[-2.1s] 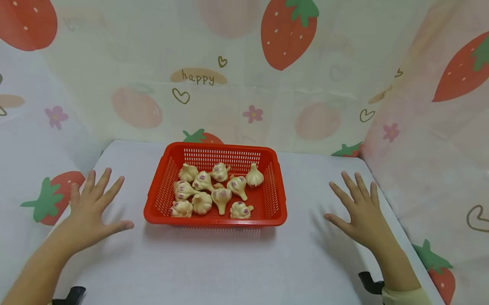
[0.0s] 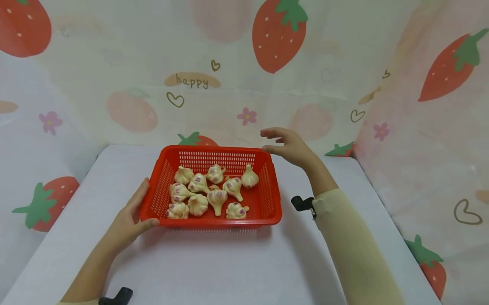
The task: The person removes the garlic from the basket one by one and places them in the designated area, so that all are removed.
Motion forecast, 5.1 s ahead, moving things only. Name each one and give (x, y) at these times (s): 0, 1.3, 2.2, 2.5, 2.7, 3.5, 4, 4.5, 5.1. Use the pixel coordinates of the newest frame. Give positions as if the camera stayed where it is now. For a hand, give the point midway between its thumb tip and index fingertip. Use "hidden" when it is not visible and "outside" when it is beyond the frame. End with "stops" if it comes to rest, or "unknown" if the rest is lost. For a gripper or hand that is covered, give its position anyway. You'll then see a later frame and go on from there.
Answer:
white garlic bulb: (249, 178) (249, 178) (249, 179) (249, 178) (247, 174) (256, 159) (274, 158) (286, 164) (282, 175)
right hand: (257, 142) (241, 162) (244, 167) (244, 167) (244, 162) (258, 151) (276, 151) (287, 157) (283, 166)

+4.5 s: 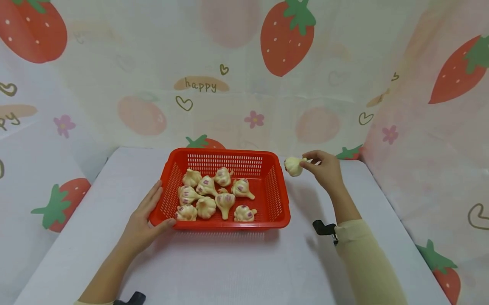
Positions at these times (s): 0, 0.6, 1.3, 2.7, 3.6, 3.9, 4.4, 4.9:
white garlic bulb: (293, 166) (289, 177) stops
right hand: (295, 159) (290, 169) (288, 169) (283, 163) (230, 176) (212, 182) (199, 189) (199, 195)

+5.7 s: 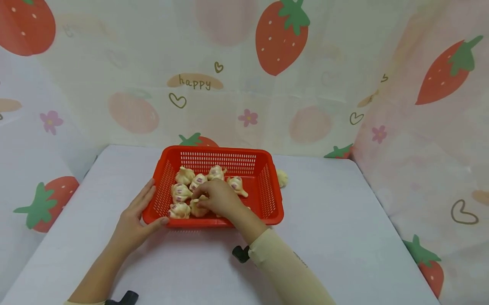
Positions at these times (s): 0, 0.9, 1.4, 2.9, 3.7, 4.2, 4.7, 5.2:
white garlic bulb: (199, 207) (206, 193) (229, 189) (292, 167) (303, 170) (300, 174) (300, 179) (300, 179)
right hand: (195, 198) (208, 181) (235, 178) (295, 163) (303, 165) (298, 168) stops

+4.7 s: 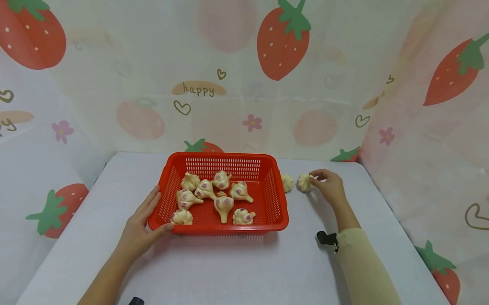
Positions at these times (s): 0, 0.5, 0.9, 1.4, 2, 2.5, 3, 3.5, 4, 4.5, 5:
right hand: (303, 175) (302, 174) (302, 173) (304, 171) (292, 169) (270, 172) (244, 181) (224, 190) (219, 196) stops

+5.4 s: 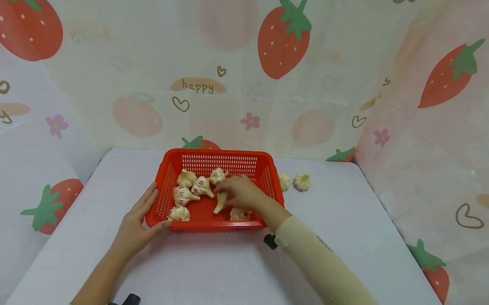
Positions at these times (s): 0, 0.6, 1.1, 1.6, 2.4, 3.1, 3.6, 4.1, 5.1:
white garlic bulb: (223, 198) (225, 199) (225, 200) (226, 197) (219, 196) (239, 190) (249, 187) (273, 176) (319, 165)
right hand: (217, 196) (219, 197) (218, 199) (219, 197) (220, 188) (243, 184) (254, 183) (277, 173) (318, 162)

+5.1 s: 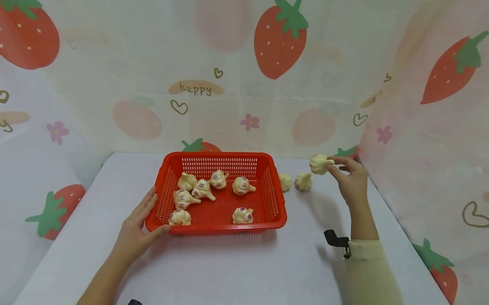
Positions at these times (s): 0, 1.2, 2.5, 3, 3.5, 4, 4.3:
white garlic bulb: (319, 164) (321, 179) stops
right hand: (319, 162) (320, 173) (324, 172) (321, 167) (303, 166) (276, 172) (260, 181)

